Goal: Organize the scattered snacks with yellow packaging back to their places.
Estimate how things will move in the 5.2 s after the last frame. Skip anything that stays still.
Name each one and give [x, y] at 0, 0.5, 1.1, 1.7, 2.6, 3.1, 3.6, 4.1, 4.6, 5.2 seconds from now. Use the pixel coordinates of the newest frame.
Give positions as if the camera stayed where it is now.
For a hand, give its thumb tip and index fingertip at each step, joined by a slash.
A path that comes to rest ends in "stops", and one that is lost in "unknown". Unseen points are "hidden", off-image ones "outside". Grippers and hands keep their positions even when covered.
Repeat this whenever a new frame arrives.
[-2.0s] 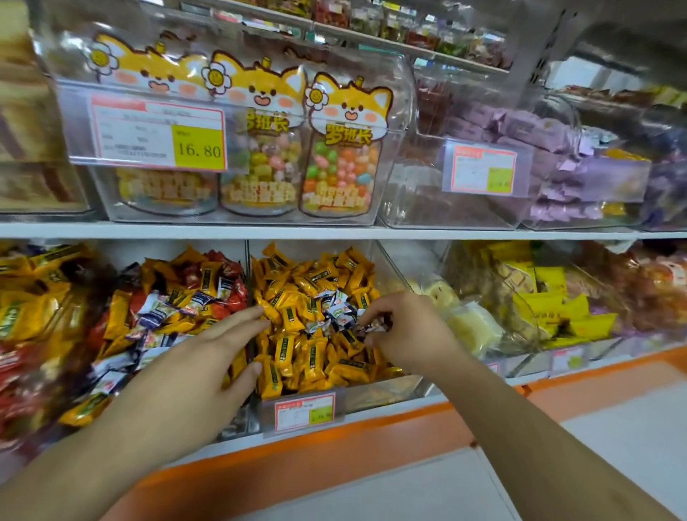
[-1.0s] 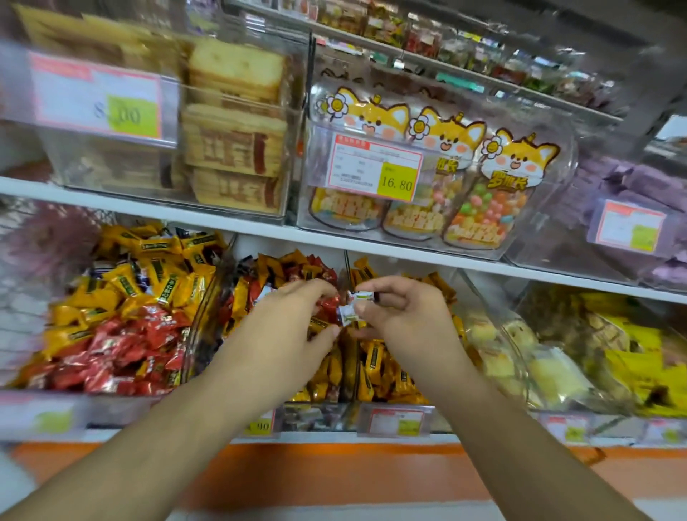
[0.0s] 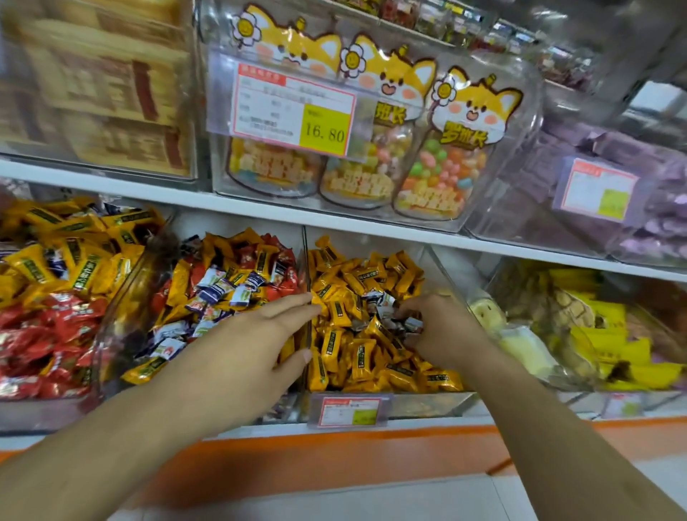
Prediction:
white and navy wrapped candy: [411, 323] [412, 305] [277, 287] hidden hidden hidden hidden hidden hidden hidden
white and navy wrapped candy: hidden hidden hidden hidden [409, 309] [288, 284] hidden hidden hidden hidden
white and navy wrapped candy: hidden hidden hidden hidden hidden hidden [388, 315] [402, 311] [290, 293] hidden
left hand: [317, 346]/[327, 289] [312, 345]/[324, 290] [298, 294]/[294, 258] [294, 321]/[308, 274] [315, 341]/[329, 294] [297, 299]/[293, 282] [307, 341]/[320, 280] [312, 347]/[327, 291] [294, 301]/[291, 271] [308, 338]/[323, 286]
right hand: [407, 340]/[394, 315] [420, 302]/[417, 299] [302, 276]/[297, 276] [417, 308]/[391, 295] [405, 311]/[402, 307] [301, 280]/[294, 272] [398, 332]/[379, 303] [408, 317]/[404, 310] [307, 304]/[308, 280] [395, 331]/[386, 307]

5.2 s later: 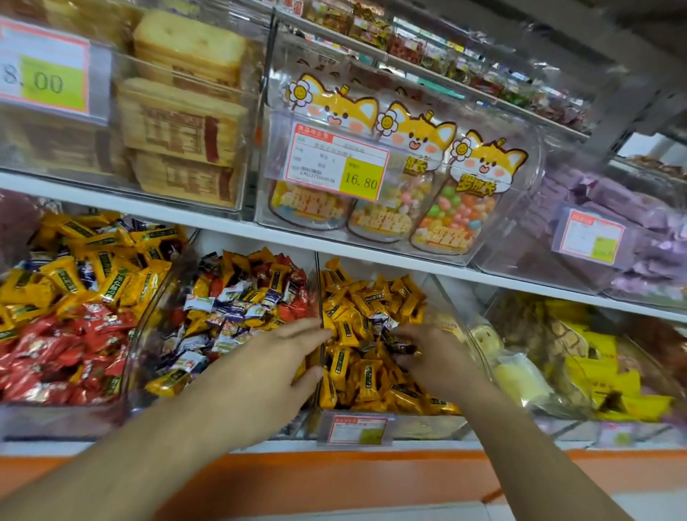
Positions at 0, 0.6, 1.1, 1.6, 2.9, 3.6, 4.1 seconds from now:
white and navy wrapped candy: hidden [408, 332] [286, 299] hidden hidden hidden hidden
white and navy wrapped candy: hidden hidden hidden hidden [400, 333] [354, 324] hidden
left hand: [325, 357]/[340, 308] [318, 353]/[338, 316] [296, 304]/[294, 290] [319, 351]/[325, 305] [328, 360]/[333, 311] [324, 336]/[324, 306] [286, 319]/[293, 278]
right hand: [400, 353]/[392, 329] [419, 331]/[416, 328] [319, 305]/[314, 296] [373, 334]/[373, 330] [388, 335]/[380, 337] [370, 315]/[368, 311] [375, 335]/[371, 333]

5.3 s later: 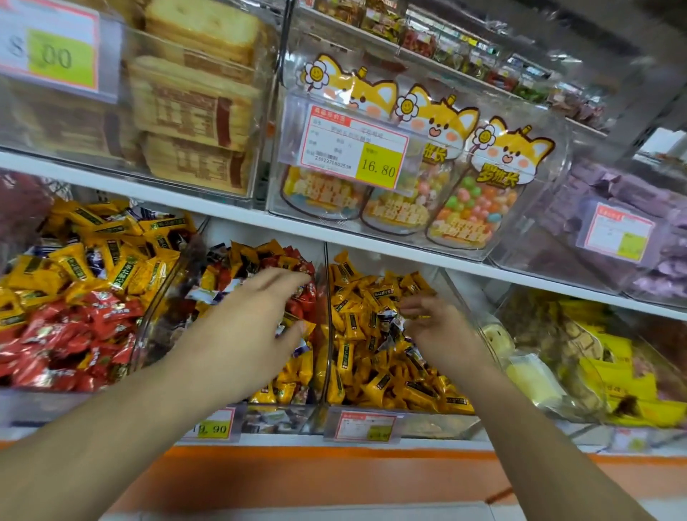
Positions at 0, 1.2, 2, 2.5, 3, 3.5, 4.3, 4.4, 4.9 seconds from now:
white and navy wrapped candy: hidden hidden hidden hidden hidden hidden [398, 337] [398, 337] [370, 287]
left hand: [307, 319]/[311, 263] [259, 309]/[271, 277] [341, 370]/[354, 315] [341, 362]/[354, 314] [307, 336]/[279, 253] [342, 369]/[345, 295] [341, 367]/[350, 297] [341, 367]/[350, 297] [333, 322]/[342, 304]
right hand: [410, 322]/[398, 309] [304, 300]/[289, 265] [387, 342]/[379, 316] [410, 315]/[409, 309] [316, 274]/[306, 268] [390, 334]/[386, 313] [390, 339]/[382, 337] [389, 340]/[383, 342] [369, 280]/[372, 293]

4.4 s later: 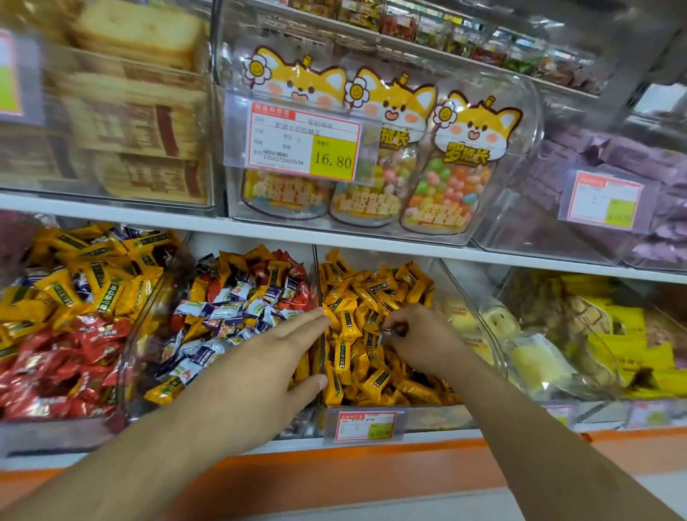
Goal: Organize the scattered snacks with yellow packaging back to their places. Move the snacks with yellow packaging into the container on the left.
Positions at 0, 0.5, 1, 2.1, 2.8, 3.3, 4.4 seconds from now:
white and navy wrapped candy: [395, 330] [356, 283] hidden hidden hidden hidden hidden
left hand: [331, 368]/[334, 296] [311, 324]/[321, 304] [330, 364]/[335, 296] [274, 368]/[287, 331] [119, 322]/[133, 287] [140, 281]/[150, 244] [103, 272]/[100, 254]
right hand: [387, 334]/[381, 337] [354, 276]/[359, 289] [447, 327]/[420, 315] [334, 278]/[327, 271] [274, 318]/[256, 307] [281, 316]/[259, 305] [274, 333]/[252, 324]

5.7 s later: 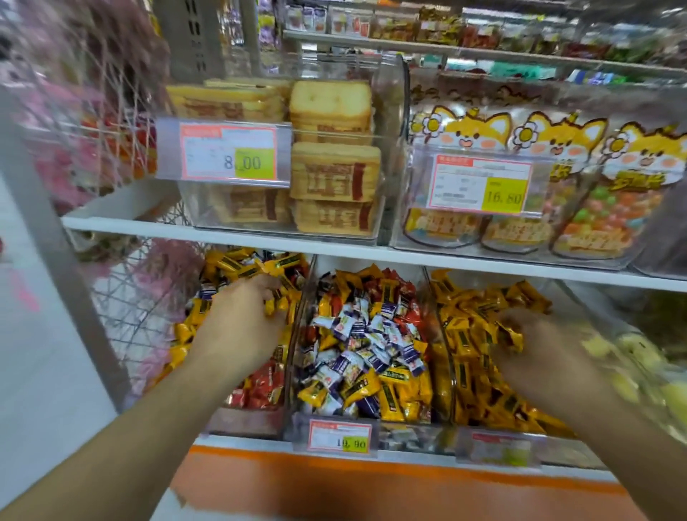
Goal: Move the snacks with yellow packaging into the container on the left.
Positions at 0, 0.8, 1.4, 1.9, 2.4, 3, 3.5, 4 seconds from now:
yellow wrapped snack: [272, 303] [266, 289] [368, 324] [504, 322] hidden hidden hidden hidden
yellow wrapped snack: hidden hidden hidden hidden hidden hidden [248, 267] [359, 331]
left hand: [282, 305]/[279, 279] [277, 289]/[271, 281] [379, 331]/[367, 321] [412, 346]/[405, 329] [337, 323]/[343, 307] [270, 294]/[249, 266] [267, 276]/[252, 271] [389, 347]/[378, 331]
right hand: [497, 344]/[498, 312] [453, 340]/[443, 316] [360, 372]/[370, 313] [495, 332]/[503, 299] [453, 348]/[440, 320] [428, 346]/[416, 321] [432, 345]/[421, 320] [372, 388]/[380, 297]

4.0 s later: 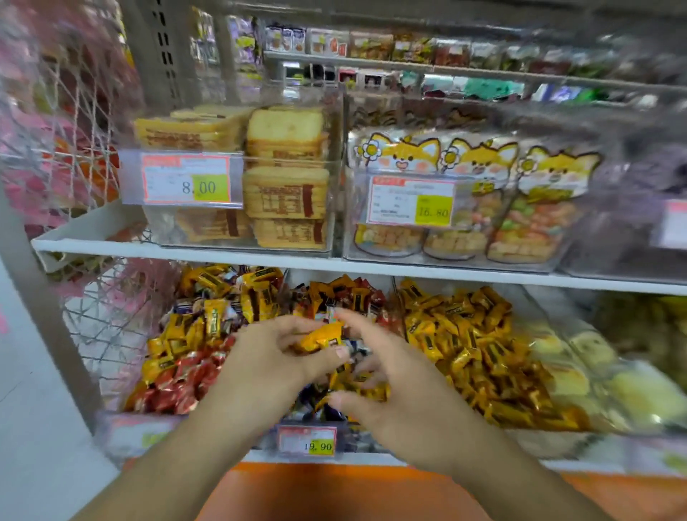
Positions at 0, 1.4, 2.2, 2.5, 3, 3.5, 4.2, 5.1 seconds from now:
yellow wrapped snack: [320, 337] [447, 342] hidden hidden hidden hidden hidden hidden
bunch of yellow wrapped snacks: hidden hidden hidden [227, 312] [214, 313] [357, 362] hidden hidden
left hand: [347, 351]/[338, 336] [300, 321]/[296, 299] [257, 298]/[253, 289] [226, 281]/[218, 277] [210, 294]/[201, 285] [344, 341]/[341, 326] [335, 333]/[339, 322] [208, 336]/[201, 315]
right hand: [331, 389]/[338, 304] [414, 349]/[432, 319] [402, 350]/[399, 335] [404, 345]/[400, 330] [393, 357]/[386, 340] [333, 386]/[347, 319] [440, 341]/[462, 304] [350, 361]/[343, 341]

